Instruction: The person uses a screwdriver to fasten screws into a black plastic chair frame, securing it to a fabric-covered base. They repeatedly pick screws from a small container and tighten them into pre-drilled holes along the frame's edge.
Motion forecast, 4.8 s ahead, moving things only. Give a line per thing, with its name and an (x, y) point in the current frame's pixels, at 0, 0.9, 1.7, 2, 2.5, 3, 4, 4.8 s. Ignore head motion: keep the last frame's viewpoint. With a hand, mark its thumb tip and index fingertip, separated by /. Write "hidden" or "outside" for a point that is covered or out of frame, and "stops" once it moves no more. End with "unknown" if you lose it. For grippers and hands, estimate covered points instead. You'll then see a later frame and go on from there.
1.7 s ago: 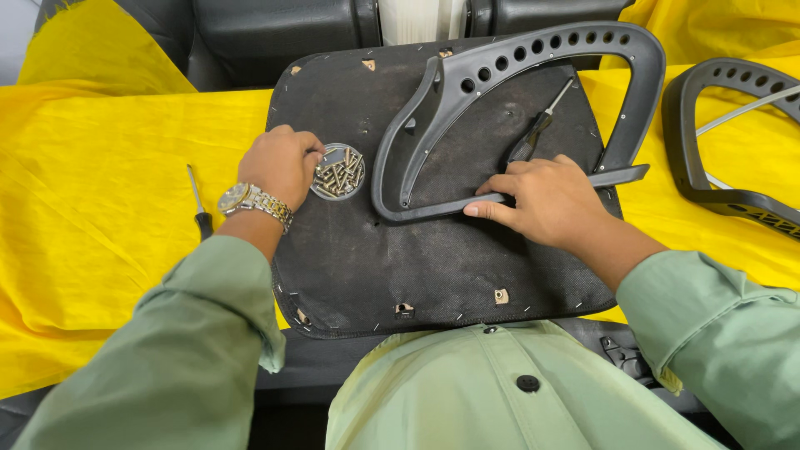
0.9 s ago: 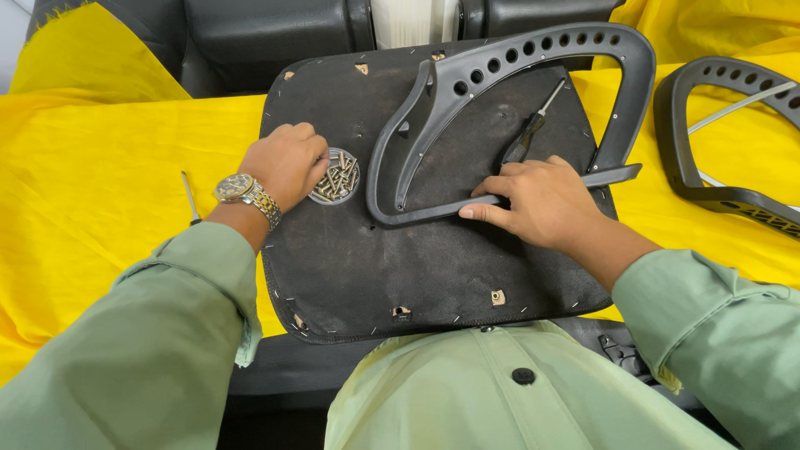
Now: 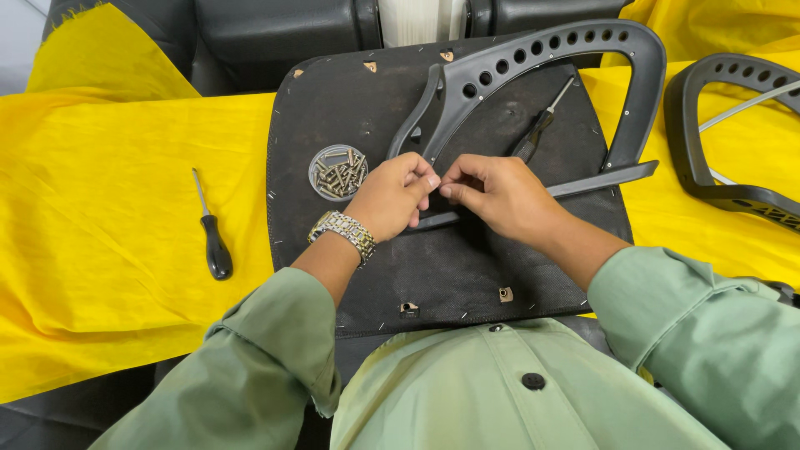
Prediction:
small metal screw: (440, 185) (445, 209) (428, 210) (424, 212) (422, 212) hidden hidden hidden
left hand: (438, 179)/(435, 188) (408, 211)/(392, 226) (391, 168)/(413, 210) (392, 170)/(418, 205) (396, 167)/(413, 211) (392, 168)/(414, 212) (402, 180)/(415, 230) (398, 165)/(422, 222)
right hand: (448, 192)/(451, 185) (450, 212)/(457, 204) (436, 213)/(439, 211) (435, 216)/(437, 214) (429, 214)/(431, 211) (422, 219)/(427, 213) (443, 217)/(436, 217) (430, 221)/(434, 220)

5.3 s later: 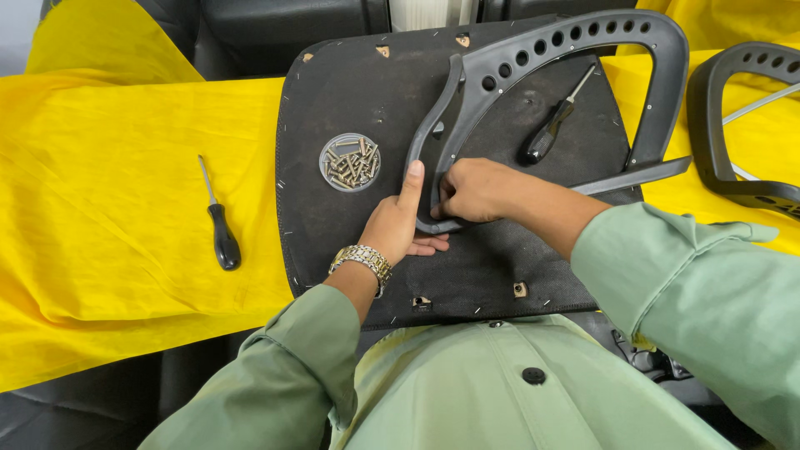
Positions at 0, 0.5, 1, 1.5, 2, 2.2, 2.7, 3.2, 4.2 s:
black plastic armrest frame: (522, 67) (525, 67) (503, 63) (520, 66) (517, 65) (516, 65) (518, 65) (519, 63) (519, 71)
black-handled screwdriver: (559, 115) (562, 111) (526, 100) (486, 162) (479, 167) (474, 172) (471, 167) (455, 205) (429, 213)
left hand: (414, 160)/(434, 217) (428, 201)/(434, 212) (427, 200)/(420, 210) (423, 179)/(427, 205) (422, 193)/(422, 204) (422, 194)/(422, 205) (418, 171)/(418, 204) (423, 185)/(435, 209) (410, 172)/(433, 209)
right hand: (436, 217)/(455, 212) (534, 167)/(536, 120) (533, 84)/(549, 68) (489, 173)/(482, 143) (479, 180)/(472, 147) (472, 187)/(465, 153) (436, 185)/(491, 149) (404, 221)/(423, 200) (431, 232)/(421, 192)

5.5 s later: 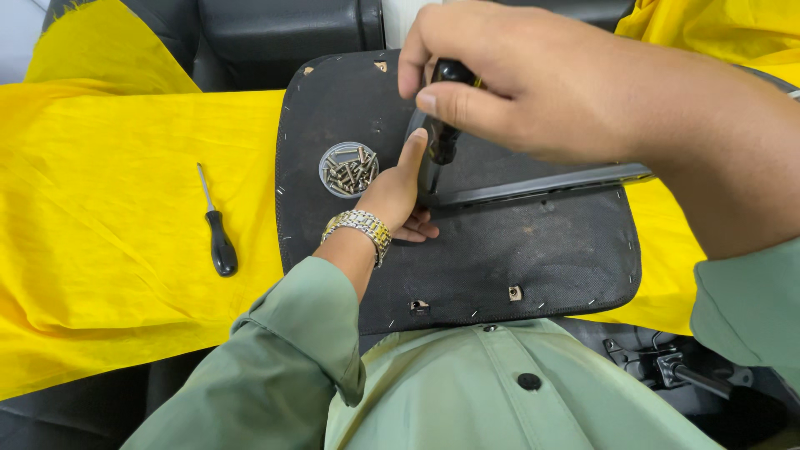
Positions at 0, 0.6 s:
black plastic armrest frame: (531, 188) (521, 47)
right hand: (435, 109)/(423, 84) (448, 170)/(429, 132)

